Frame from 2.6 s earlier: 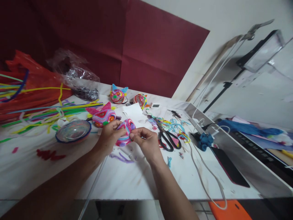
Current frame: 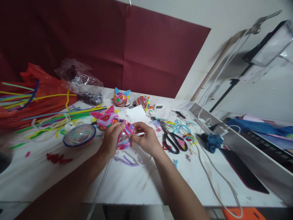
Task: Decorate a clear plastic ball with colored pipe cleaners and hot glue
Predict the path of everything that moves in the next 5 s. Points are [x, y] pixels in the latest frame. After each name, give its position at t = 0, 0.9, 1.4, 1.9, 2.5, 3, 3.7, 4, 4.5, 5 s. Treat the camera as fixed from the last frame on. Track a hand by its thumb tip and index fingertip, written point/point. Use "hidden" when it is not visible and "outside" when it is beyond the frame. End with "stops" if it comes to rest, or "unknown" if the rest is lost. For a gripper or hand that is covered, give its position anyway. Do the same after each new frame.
ball decorated with pink and purple pipe cleaners: [125, 135] [135, 132] [135, 132] [134, 133] [136, 133] [135, 128] [131, 125] [128, 120] [116, 109] [114, 110]
white hot glue gun: [128, 156] [128, 156] [128, 156] [128, 156] [128, 156] [128, 156] [128, 156] [118, 151] [124, 138] [151, 129]
right hand: [130, 136]/[131, 128] [139, 130]/[142, 125] [139, 132]/[142, 126] [139, 132]/[142, 126] [141, 132]/[144, 127] [150, 128]/[151, 127] [135, 166]/[128, 167] [128, 152]/[123, 147] [138, 149]/[130, 139] [160, 143]/[155, 142]

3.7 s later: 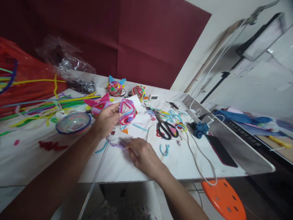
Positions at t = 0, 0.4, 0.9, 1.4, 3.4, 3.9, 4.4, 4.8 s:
ball decorated with pink and purple pipe cleaners: [127, 112] [124, 107] [112, 95] [110, 96] hidden hidden [130, 107] [135, 113]
white hot glue gun: [118, 138] [114, 137] [120, 125] [147, 115] [129, 123] [130, 133] stops
black-handled scissors: [164, 126] [164, 126] [164, 126] [164, 126] [164, 126] [170, 122] [164, 122] [160, 131]
left hand: [129, 114]/[128, 105] [125, 110]/[123, 99] [113, 101]/[110, 89] [110, 102]/[105, 91] unknown
right hand: [131, 151]/[124, 152] [124, 139]/[119, 134] [133, 136]/[126, 127] [154, 129]/[150, 129] [132, 130]/[130, 126] [169, 135]/[166, 135] [170, 131]/[166, 133] [155, 120]/[154, 120]

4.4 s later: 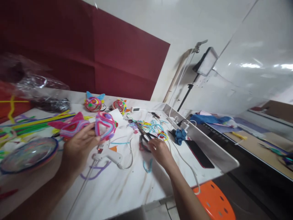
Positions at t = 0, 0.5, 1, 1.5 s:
ball decorated with pink and purple pipe cleaners: [105, 126] [110, 133] [109, 135] [107, 132]
black-handled scissors: [145, 136] [142, 146] [142, 146] hidden
left hand: [102, 135]/[95, 124] [107, 143]/[105, 130] [107, 148]/[107, 131] [107, 143]/[104, 129]
right hand: [152, 144]/[148, 147] [138, 134]/[137, 134] [139, 132]/[137, 135] [70, 170]/[52, 181]

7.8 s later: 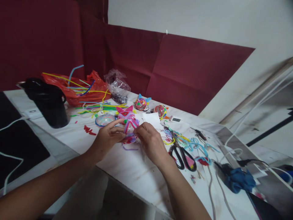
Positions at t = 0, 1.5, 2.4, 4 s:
ball decorated with pink and purple pipe cleaners: [131, 129] [131, 131] [132, 132] [128, 134]
left hand: [129, 135]/[125, 120] [129, 137]/[126, 122] [128, 137]/[128, 123] [130, 134]/[128, 130]
right hand: [136, 132]/[131, 135] [138, 134]/[135, 135] [136, 135]/[139, 133] unknown

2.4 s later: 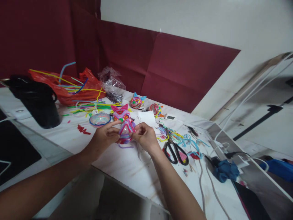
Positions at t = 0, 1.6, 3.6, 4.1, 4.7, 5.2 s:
ball decorated with pink and purple pipe cleaners: [126, 130] [123, 133] hidden [132, 123] stops
black-handled scissors: [173, 149] [173, 149] [176, 139] [149, 145] [147, 146] [146, 145]
left hand: [123, 135]/[123, 122] [125, 133]/[123, 129] unknown

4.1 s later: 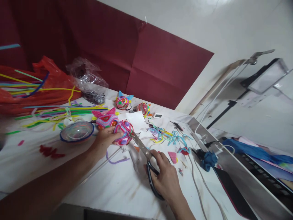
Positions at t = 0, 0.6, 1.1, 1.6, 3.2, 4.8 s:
ball decorated with pink and purple pipe cleaners: [123, 133] [123, 134] [123, 135] [123, 135] hidden [120, 125]
black-handled scissors: [148, 157] [144, 158] [143, 157] [142, 157] [143, 152] [189, 163]
right hand: [149, 163]/[149, 152] [146, 166]/[146, 153] [145, 165]/[145, 152] [142, 162]/[143, 152] [146, 157]/[145, 147] [147, 147]/[145, 139]

